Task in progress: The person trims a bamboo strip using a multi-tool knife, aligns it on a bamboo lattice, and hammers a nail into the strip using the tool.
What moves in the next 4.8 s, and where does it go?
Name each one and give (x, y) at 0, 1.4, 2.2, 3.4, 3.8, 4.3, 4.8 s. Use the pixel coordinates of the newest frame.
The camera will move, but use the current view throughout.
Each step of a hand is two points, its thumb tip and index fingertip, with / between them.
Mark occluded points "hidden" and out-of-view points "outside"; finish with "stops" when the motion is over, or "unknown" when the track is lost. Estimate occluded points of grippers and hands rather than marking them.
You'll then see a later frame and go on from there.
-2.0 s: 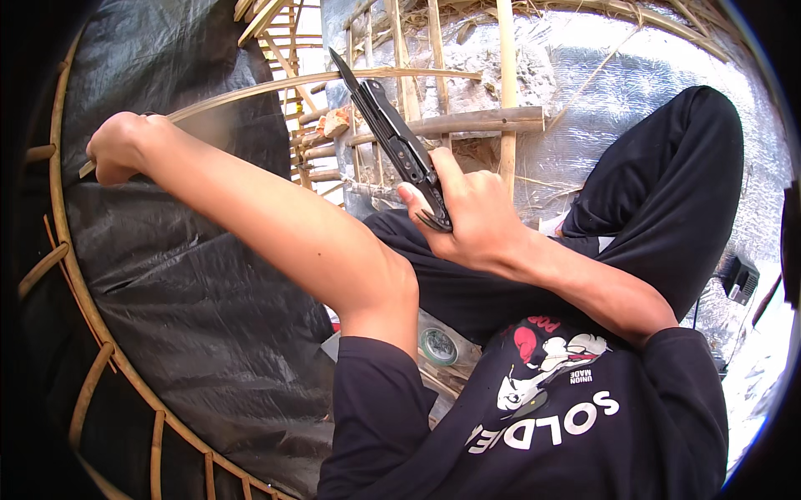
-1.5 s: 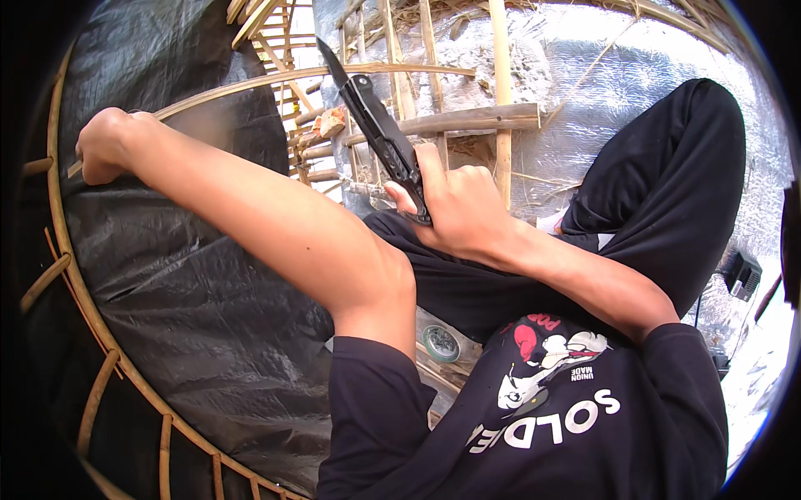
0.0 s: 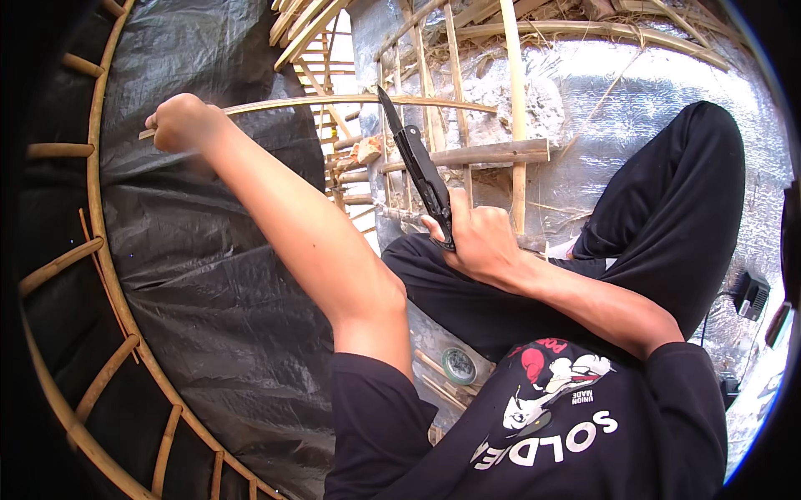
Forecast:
long flat bamboo strip: (315, 100) (319, 120) (318, 114) (314, 125) (285, 125) (300, 138) (307, 144)
black multi-tool knife with hammer head: (421, 169) (456, 156) (443, 159) (419, 186) (454, 155) (457, 212) (435, 223)
left hand: (148, 126)/(172, 115) (137, 176)/(169, 150) (125, 162)/(156, 139) (96, 189)/(131, 174) (107, 184)/(141, 165) (116, 209)/(151, 192) (114, 227)/(150, 204)
right hand: (430, 227)/(455, 204) (450, 206)/(482, 198) (445, 206)/(467, 192) (429, 246)/(457, 215) (452, 193)/(469, 192) (450, 278)/(479, 256) (447, 290)/(475, 254)

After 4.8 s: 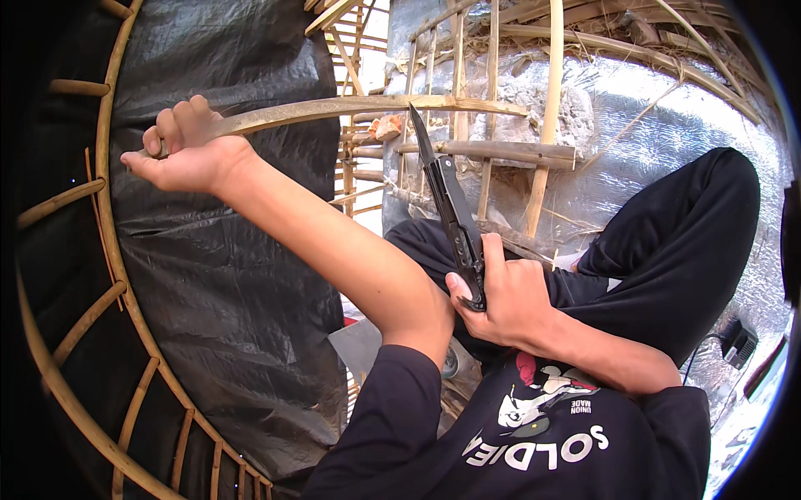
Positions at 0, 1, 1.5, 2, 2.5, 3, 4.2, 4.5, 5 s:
long flat bamboo strip: (335, 106) (340, 105) (342, 103) (340, 97) (340, 93) (340, 92) (340, 63) (341, 62) (341, 46)
black multi-tool knife with hammer head: (452, 210) (482, 206) (494, 199) (493, 198) (469, 215) (480, 206) (489, 182) (500, 182) (502, 180)
left hand: (118, 163)/(161, 142) (123, 157)/(160, 141) (121, 154)/(159, 138) (113, 147)/(152, 129) (100, 145)/(142, 129) (97, 146)/(138, 130) (106, 93)/(141, 76) (104, 85)/(139, 74) (94, 60)/(133, 47)
right hand: (452, 279)/(486, 248) (476, 264)/(486, 250) (503, 260)/(493, 256) (500, 274)/(492, 258) (485, 298)/(475, 277) (491, 279)/(485, 263) (473, 266)/(523, 228) (496, 260)/(540, 225) (506, 263)/(550, 228)

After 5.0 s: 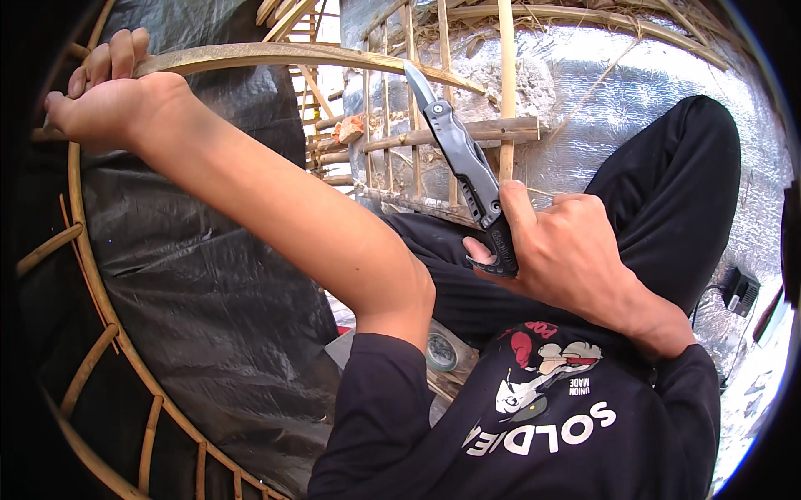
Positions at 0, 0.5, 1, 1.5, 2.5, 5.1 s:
black multi-tool knife with hammer head: (463, 160) (461, 155) (460, 163) (471, 164) (440, 117) (434, 126)
right hand: (480, 245)/(521, 201) (485, 234)/(513, 198) (480, 244)/(514, 216) (484, 237)/(517, 217) (448, 153)/(474, 180) (439, 164)/(471, 176)

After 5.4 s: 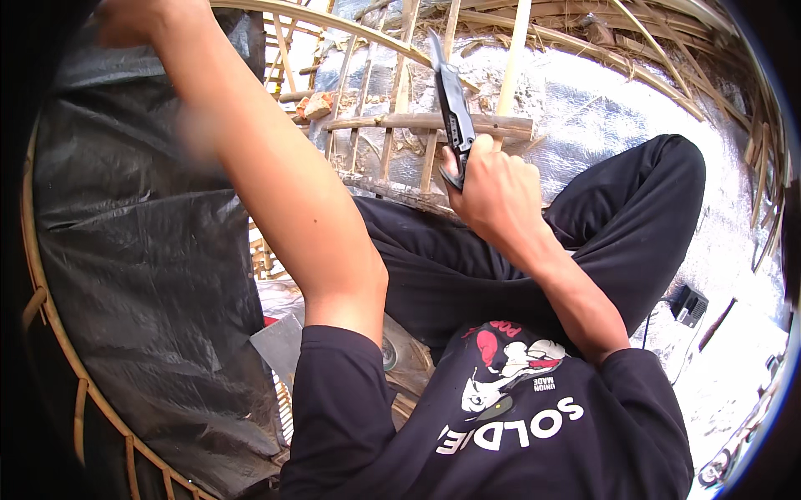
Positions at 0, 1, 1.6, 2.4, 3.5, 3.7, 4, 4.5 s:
long flat bamboo strip: (300, 12) (297, 15) (288, 21) (296, 14) (291, 16) (294, 11) (293, 15) (291, 26)
black multi-tool knife with hammer head: (453, 110) (450, 109) (450, 108) (446, 109) (495, 87) (479, 106) (482, 109) (435, 117)
right hand: (452, 148)/(481, 164) (437, 164)/(479, 173) (452, 153)/(488, 163) (457, 156)/(489, 165) (482, 138)/(497, 173) (490, 144)/(497, 181) (480, 137)/(492, 172) (439, 163)/(465, 182)

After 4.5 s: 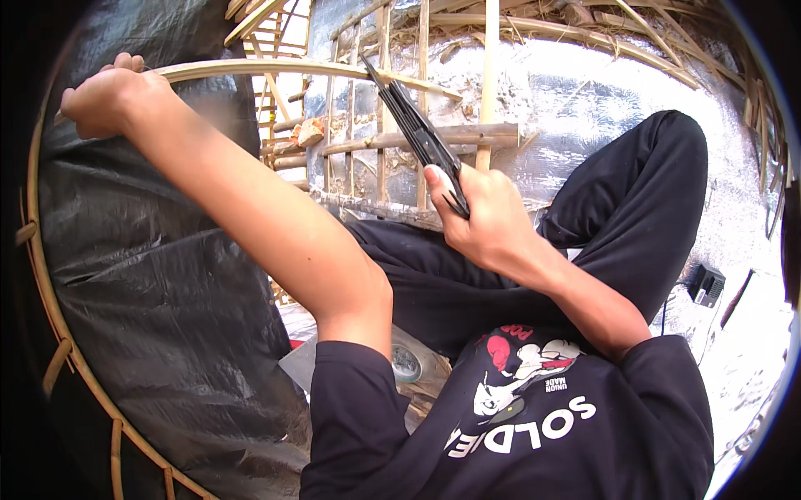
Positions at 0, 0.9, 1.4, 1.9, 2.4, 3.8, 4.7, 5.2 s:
long flat bamboo strip: (260, 65) (264, 58) (266, 66) (257, 81) (135, 113) (372, 94) (383, 86) (388, 82)
black multi-tool knife with hammer head: (417, 135) (444, 115) (418, 133) (423, 125) (618, 40) (599, 50) (577, 62) (565, 76)
left hand: (76, 105)/(99, 83) (71, 96)/(93, 77) (74, 108)/(95, 87) (72, 130)/(94, 107) unknown
right hand: (427, 183)/(458, 196) (443, 158)/(468, 175) (424, 183)/(456, 188) (437, 177)/(464, 199) (635, 63)/(629, 105) (622, 68)/(617, 104) (592, 70)/(599, 104) (567, 70)/(582, 109)

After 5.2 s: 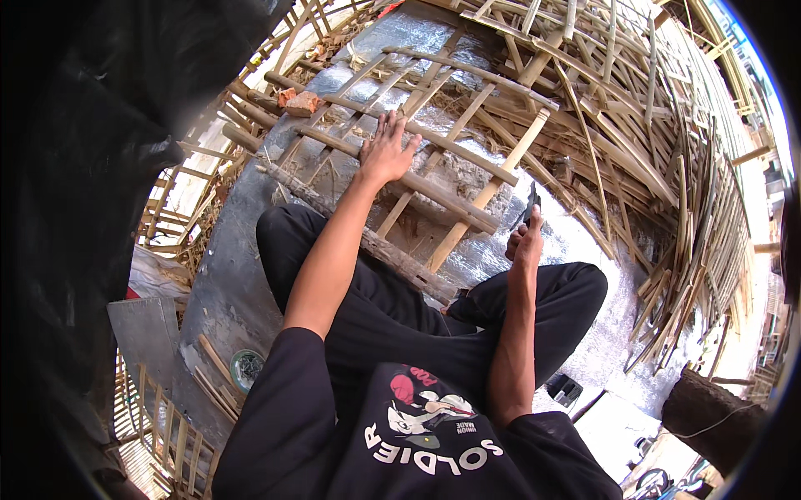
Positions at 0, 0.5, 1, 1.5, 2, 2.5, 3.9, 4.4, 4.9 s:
long flat bamboo strip: (403, 122) (401, 120) (402, 116) (402, 111) (403, 110) (404, 114) (401, 111) (413, 115) (421, 120)
black multi-tool knife with hammer head: (532, 209) (515, 216) (515, 213) (511, 215) (510, 214) (510, 215) (515, 204) (526, 184) (523, 185)
left hand: (419, 137)/(400, 115) (425, 140)/(405, 114) (432, 137)/(417, 112) (423, 127)/(413, 106) (424, 127)/(411, 105) unknown
right hand: (537, 207)/(528, 236) (524, 194)/(523, 214) (530, 173)/(517, 177) (525, 169)/(513, 174) (522, 167)/(512, 172) (522, 166)/(508, 171) (516, 164)/(498, 170) (515, 167)/(495, 173) (507, 167)/(489, 187)

